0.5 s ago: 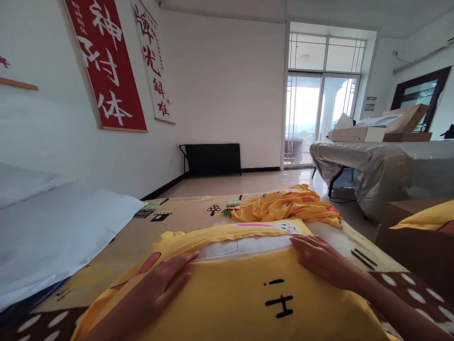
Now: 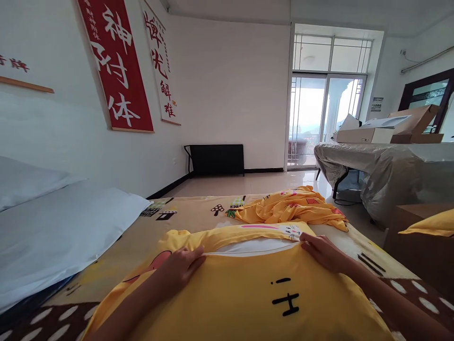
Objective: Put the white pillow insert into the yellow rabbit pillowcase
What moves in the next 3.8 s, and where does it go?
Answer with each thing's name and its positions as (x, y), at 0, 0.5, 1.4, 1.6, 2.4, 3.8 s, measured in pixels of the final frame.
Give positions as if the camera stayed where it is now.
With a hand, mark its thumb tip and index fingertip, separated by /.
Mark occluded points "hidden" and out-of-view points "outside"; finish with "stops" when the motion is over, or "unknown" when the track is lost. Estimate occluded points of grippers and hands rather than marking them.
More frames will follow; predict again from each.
yellow rabbit pillowcase: (238, 286) (239, 290) (224, 264) (225, 254) (207, 260) (219, 254)
white pillow insert: (248, 247) (247, 245) (248, 226) (252, 266) (242, 280) (272, 280)
left hand: (205, 256)/(198, 268) (206, 252)/(199, 249) (157, 235)/(148, 262) (182, 281)/(176, 297) outside/(288, 313) (201, 289)/(212, 285)
right hand: (302, 242)/(302, 249) (297, 243)/(295, 234) (317, 217)/(316, 211) (319, 243)/(309, 228) (293, 231)/(289, 234) (326, 249)/(313, 244)

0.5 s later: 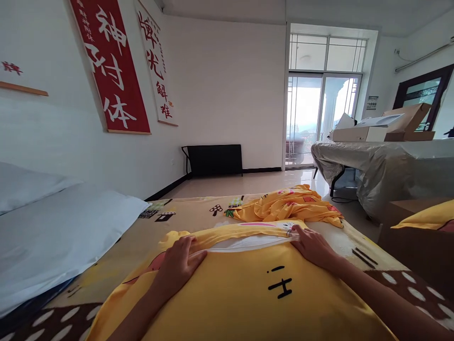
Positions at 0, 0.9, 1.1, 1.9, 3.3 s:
yellow rabbit pillowcase: (238, 286) (222, 260) (223, 251) (205, 258) (217, 252)
white pillow insert: (245, 243) (244, 224) (249, 262) (239, 275) (268, 275)
left hand: (205, 251)/(198, 248) (156, 234)/(148, 261) (182, 277)/(177, 294) (275, 334)/(282, 304) (200, 285)/(211, 281)
right hand: (293, 239)/(291, 231) (311, 214)/(311, 208) (313, 239)/(304, 225) (288, 228)/(284, 231) (319, 244)/(307, 239)

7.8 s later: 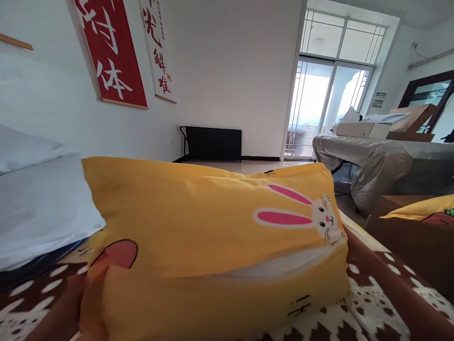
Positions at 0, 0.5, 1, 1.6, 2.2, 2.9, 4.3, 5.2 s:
yellow rabbit pillowcase: (216, 246) (224, 261) (244, 269) (261, 252) (239, 222) (232, 224) (231, 226) (228, 226)
white pillow insert: (273, 268) (237, 229) (241, 239) (221, 228) (247, 240) (236, 240) (235, 244) (235, 245)

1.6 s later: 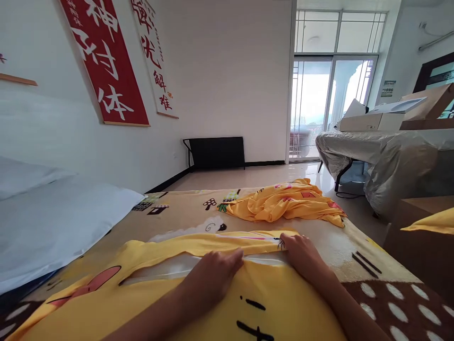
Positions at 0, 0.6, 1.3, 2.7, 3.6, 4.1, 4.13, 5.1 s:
yellow rabbit pillowcase: (231, 298) (204, 255) (201, 256) (201, 258) (199, 256) (202, 255) (202, 255) (217, 246)
white pillow insert: (177, 266) (208, 283) (199, 281) (199, 285) (203, 284) (210, 278) (210, 278) (223, 270)
left hand: (242, 264)/(236, 279) (305, 291)/(299, 270) (299, 259)/(295, 255) (293, 246)/(297, 240) (291, 253)/(296, 238) (295, 247)/(296, 247) (295, 244)/(297, 244) (298, 248)/(303, 242)
right hand: (290, 247)/(282, 248) (291, 240)/(288, 234) (300, 231)/(293, 226) (292, 233)/(289, 225) (295, 231)/(289, 226) (296, 229)/(290, 223) (296, 229)/(290, 223) (294, 226)/(291, 219)

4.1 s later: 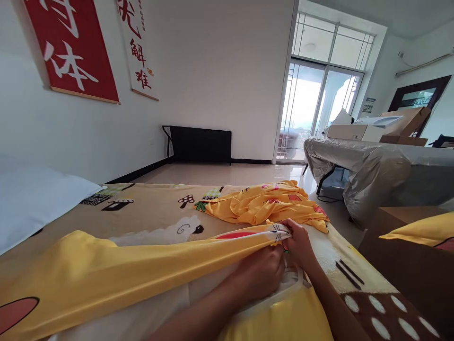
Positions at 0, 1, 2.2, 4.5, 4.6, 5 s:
yellow rabbit pillowcase: (167, 270) (188, 260) (184, 263) (176, 271) stops
white pillow insert: (174, 303) (193, 292) (185, 296) hidden (163, 311) (163, 313)
left hand: (283, 257)/(284, 256) (287, 262)/(292, 254) (278, 241)/(280, 233) unknown
right hand: (285, 238)/(278, 230) (284, 236)/(281, 227) (284, 235)/(278, 228) (282, 241)/(280, 243) stops

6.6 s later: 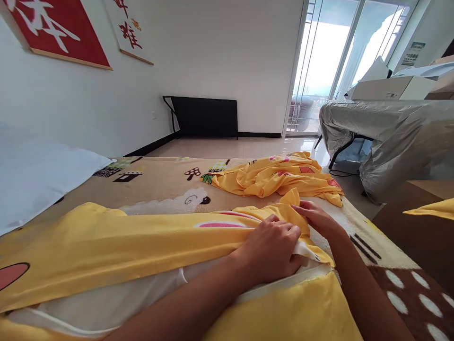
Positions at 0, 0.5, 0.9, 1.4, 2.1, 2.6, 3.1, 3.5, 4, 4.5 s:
yellow rabbit pillowcase: (174, 246) (175, 247) (173, 251) (178, 249) (165, 241) (196, 272) hidden hidden hidden (50, 309)
white pillow insert: (160, 289) (160, 289) (160, 289) (160, 289) (160, 289) (199, 315) (162, 320) (120, 327) hidden hidden
left hand: (302, 258)/(295, 250) (304, 258)/(300, 261) (316, 277)/(309, 280) (304, 269)/(305, 271) (322, 295)/(318, 281) (260, 209)/(247, 219) (206, 157)/(175, 197) unknown
right hand: (291, 208)/(288, 207) (291, 205)/(291, 209) (290, 201)/(292, 206) (284, 207)/(286, 209) (293, 201)/(289, 205) (315, 182)/(307, 190) unknown

